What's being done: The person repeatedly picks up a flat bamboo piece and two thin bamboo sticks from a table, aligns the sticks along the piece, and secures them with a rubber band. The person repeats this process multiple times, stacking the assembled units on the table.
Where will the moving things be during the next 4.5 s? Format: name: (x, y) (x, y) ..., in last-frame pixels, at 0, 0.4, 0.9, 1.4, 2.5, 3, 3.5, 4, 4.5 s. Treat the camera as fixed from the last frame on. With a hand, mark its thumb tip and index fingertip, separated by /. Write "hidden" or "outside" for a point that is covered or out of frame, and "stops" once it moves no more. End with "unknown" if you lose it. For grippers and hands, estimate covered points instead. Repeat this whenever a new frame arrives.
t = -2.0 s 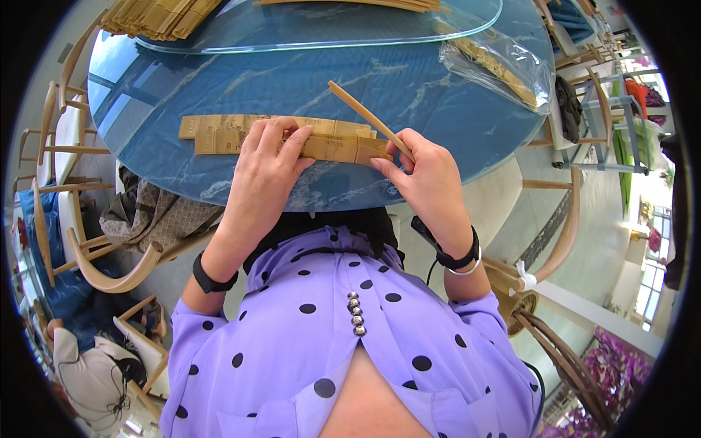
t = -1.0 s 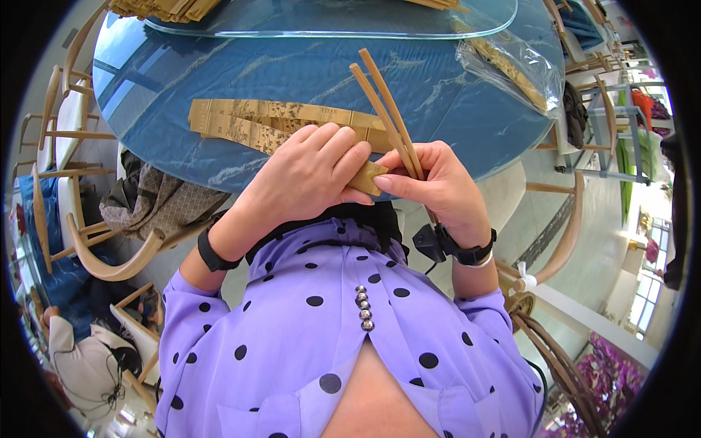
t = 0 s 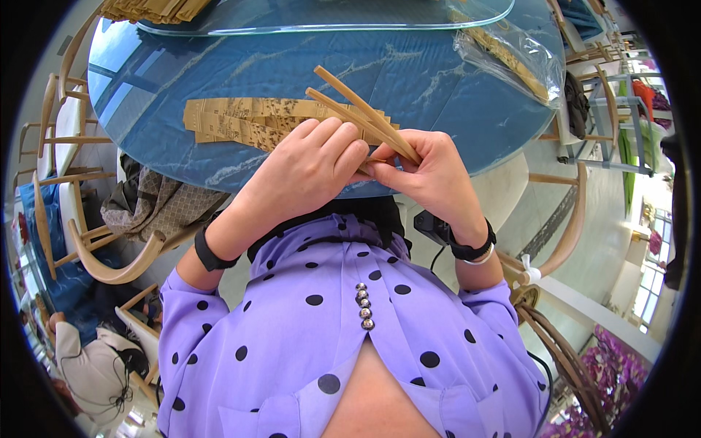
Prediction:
gold printed paper chopstick sleeve: (274, 131) (265, 126) (263, 120) (259, 118) (248, 111) (251, 107) (170, 126) (194, 105) (221, 104)
pair of bamboo chopsticks: (400, 147) (443, 154) (440, 160) (432, 162) (383, 175) (384, 172) (357, 167) (364, 169) (365, 169)
left hand: (366, 171)/(349, 155) (349, 159)/(335, 130) (352, 156)/(334, 125) (349, 159)/(345, 117) (283, 124)/(320, 123) (316, 132)/(345, 131) (194, 130)/(248, 122) (218, 118)/(267, 110) (256, 128)/(281, 146)
right hand: (372, 168)/(373, 161) (423, 168)/(450, 159) (421, 171)/(442, 143) (411, 170)/(430, 145) (366, 184)/(375, 149) (367, 181)/(377, 144) (398, 198)/(399, 169) (397, 199)/(400, 173) (400, 203)/(404, 177)

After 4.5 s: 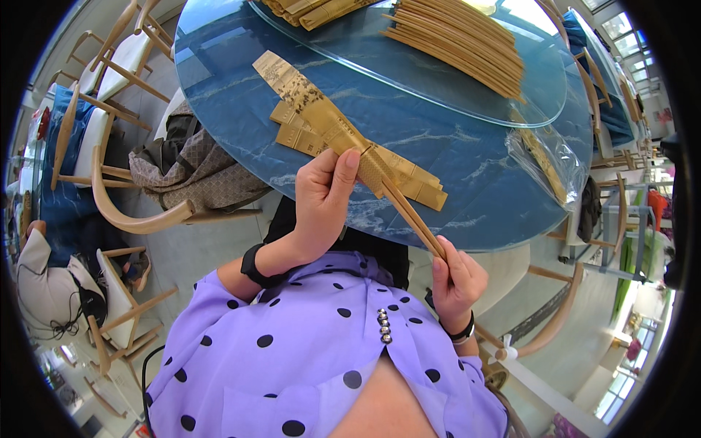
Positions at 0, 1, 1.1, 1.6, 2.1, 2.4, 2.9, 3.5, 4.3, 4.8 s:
gold printed paper chopstick sleeve: (328, 120) (345, 134) (331, 126) (326, 114) (339, 125) (342, 129) (344, 140) (339, 132) (323, 127) (343, 140)
pair of bamboo chopsticks: (413, 219) (410, 228) (405, 222) (404, 219) (405, 219) (402, 214) (401, 217) (394, 208) (377, 203) (370, 177)
left hand: (351, 154)/(361, 176) (364, 160)/(391, 177) (337, 140)/(373, 154) (332, 123)/(369, 129) (331, 131)/(351, 150) (345, 146)/(371, 159) (350, 148)/(379, 169) (352, 149)/(377, 168) (326, 127)/(352, 143) (350, 146)/(372, 162)
right hand: (431, 255)/(442, 235) (421, 257)/(431, 237) (419, 257)/(429, 236) (421, 261)/(431, 240) (421, 261)/(432, 240) (420, 259)/(430, 238) (417, 256)/(428, 235) (414, 256)/(419, 255) (401, 255)/(414, 240) (406, 248)/(416, 235)

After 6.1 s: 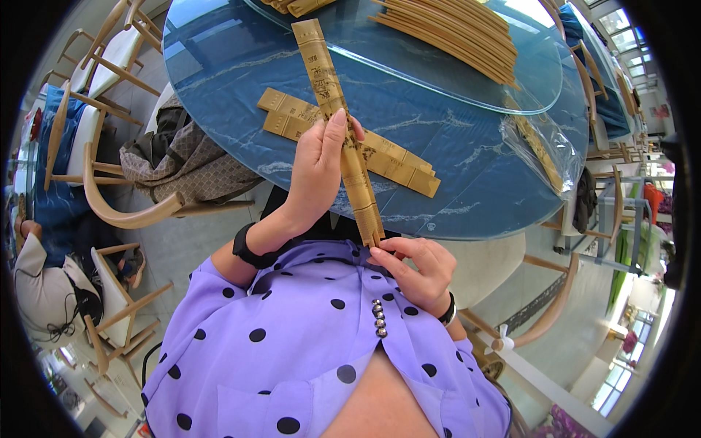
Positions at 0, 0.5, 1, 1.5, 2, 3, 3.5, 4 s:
gold printed paper chopstick sleeve: (343, 129) (346, 134) (348, 136) (348, 141) (341, 129) outside outside outside
left hand: (338, 111)/(358, 139) (346, 119)/(360, 147) (351, 123)/(362, 150) (347, 111)/(360, 143) (343, 111)/(356, 139) outside outside (337, 165)/(339, 151)
right hand: (379, 258)/(374, 247) (374, 257)/(375, 243) (371, 248)/(380, 238) (375, 247)/(372, 235) (382, 235)/(381, 226) (477, 122)/(485, 115) (450, 70)/(457, 57) (441, 67)/(453, 63)

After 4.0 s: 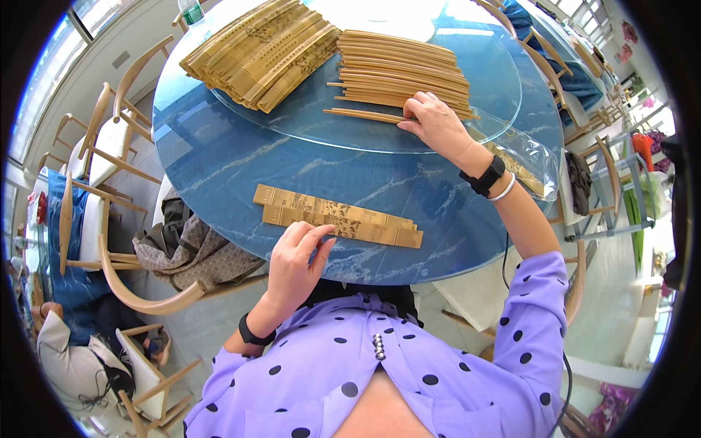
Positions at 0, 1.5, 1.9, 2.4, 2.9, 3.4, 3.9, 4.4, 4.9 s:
gold printed paper chopstick sleeve: (334, 211) (334, 211) (340, 211) (344, 213) (338, 220) (336, 232) (331, 232) (335, 221) (325, 213)
pair of bamboo chopsticks: (394, 119) (452, 234) (430, 239) (428, 243) (435, 240) (430, 246) (422, 245) (426, 244) (468, 260)
left hand: (330, 241)/(329, 229) (385, 251)/(385, 214) (384, 245)/(389, 221) (391, 250)/(404, 222) (387, 248)/(400, 223) (396, 262)/(400, 238) (400, 265)/(396, 249) (396, 257)/(399, 240) (381, 244)/(385, 222)
right hand: (402, 123)/(412, 117) (437, 245)/(441, 242) (411, 245)/(423, 232) (413, 245)/(410, 248) (412, 257)/(406, 253) (406, 259)/(407, 253) (404, 258)/(402, 252) (408, 258)/(409, 249) (454, 266)/(469, 245)

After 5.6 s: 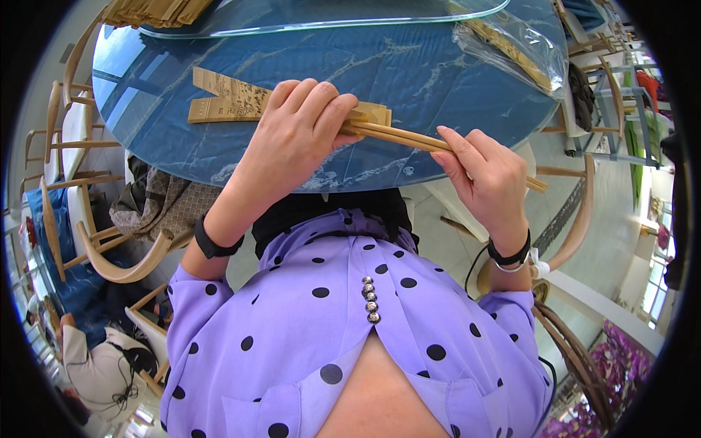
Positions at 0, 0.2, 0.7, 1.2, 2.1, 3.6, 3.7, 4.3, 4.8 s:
gold printed paper chopstick sleeve: (274, 103) (272, 102) (259, 100) (260, 102) (200, 98) (220, 99) (217, 107) (223, 104) (234, 111)
pair of bamboo chopsticks: (447, 148) (436, 149) (408, 165) (394, 172) (344, 153) (357, 158) (356, 164) (359, 170) (360, 171)
left hand: (351, 137)/(351, 98) (346, 137)/(312, 99) (316, 129)/(327, 143) (303, 123)/(324, 132) (231, 102)/(271, 101) (237, 111)/(281, 123) (208, 109)/(260, 103) (207, 103)/(257, 93) (255, 128)/(285, 132)
right hand: (433, 156)/(441, 130) (418, 156)/(429, 133) (395, 172)/(404, 143) (386, 180)/(390, 146) (397, 194)/(396, 164) (408, 208)/(409, 181) (409, 209)/(409, 183) (401, 211)/(401, 184) (401, 211)/(402, 184)

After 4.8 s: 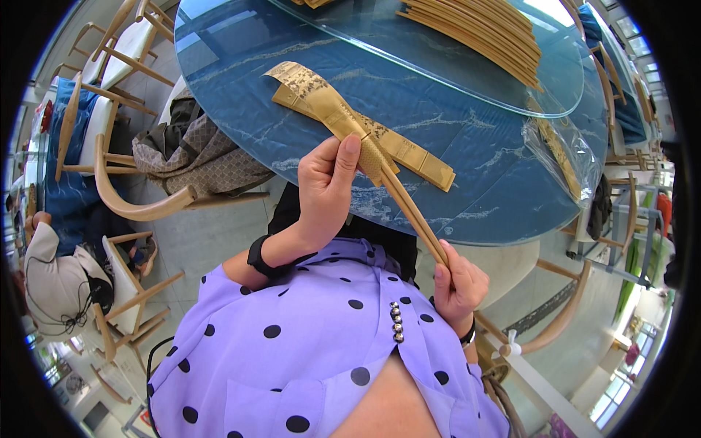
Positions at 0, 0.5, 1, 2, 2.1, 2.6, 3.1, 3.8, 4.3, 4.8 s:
pair of bamboo chopsticks: (412, 214) (410, 221) (410, 218) (404, 210) (404, 208) (406, 212) (399, 203) (383, 188) (370, 167) (361, 152)
left hand: (353, 141)/(372, 156) (340, 123)/(375, 149) (346, 127)/(381, 157) (346, 120)/(377, 152) (353, 125)/(382, 157) (367, 145)/(396, 172) (381, 165)/(404, 185) (356, 146)/(381, 165) (359, 147)/(385, 167) (352, 137)/(376, 162)
right hand: (433, 260)/(443, 238) (427, 261)/(438, 239) (430, 259)/(439, 238) (416, 243)/(425, 220) (416, 243)/(426, 220) (414, 240)/(423, 219) (410, 243)/(418, 237) (404, 240)/(413, 235) (401, 235)/(412, 242) (394, 241)/(408, 240)

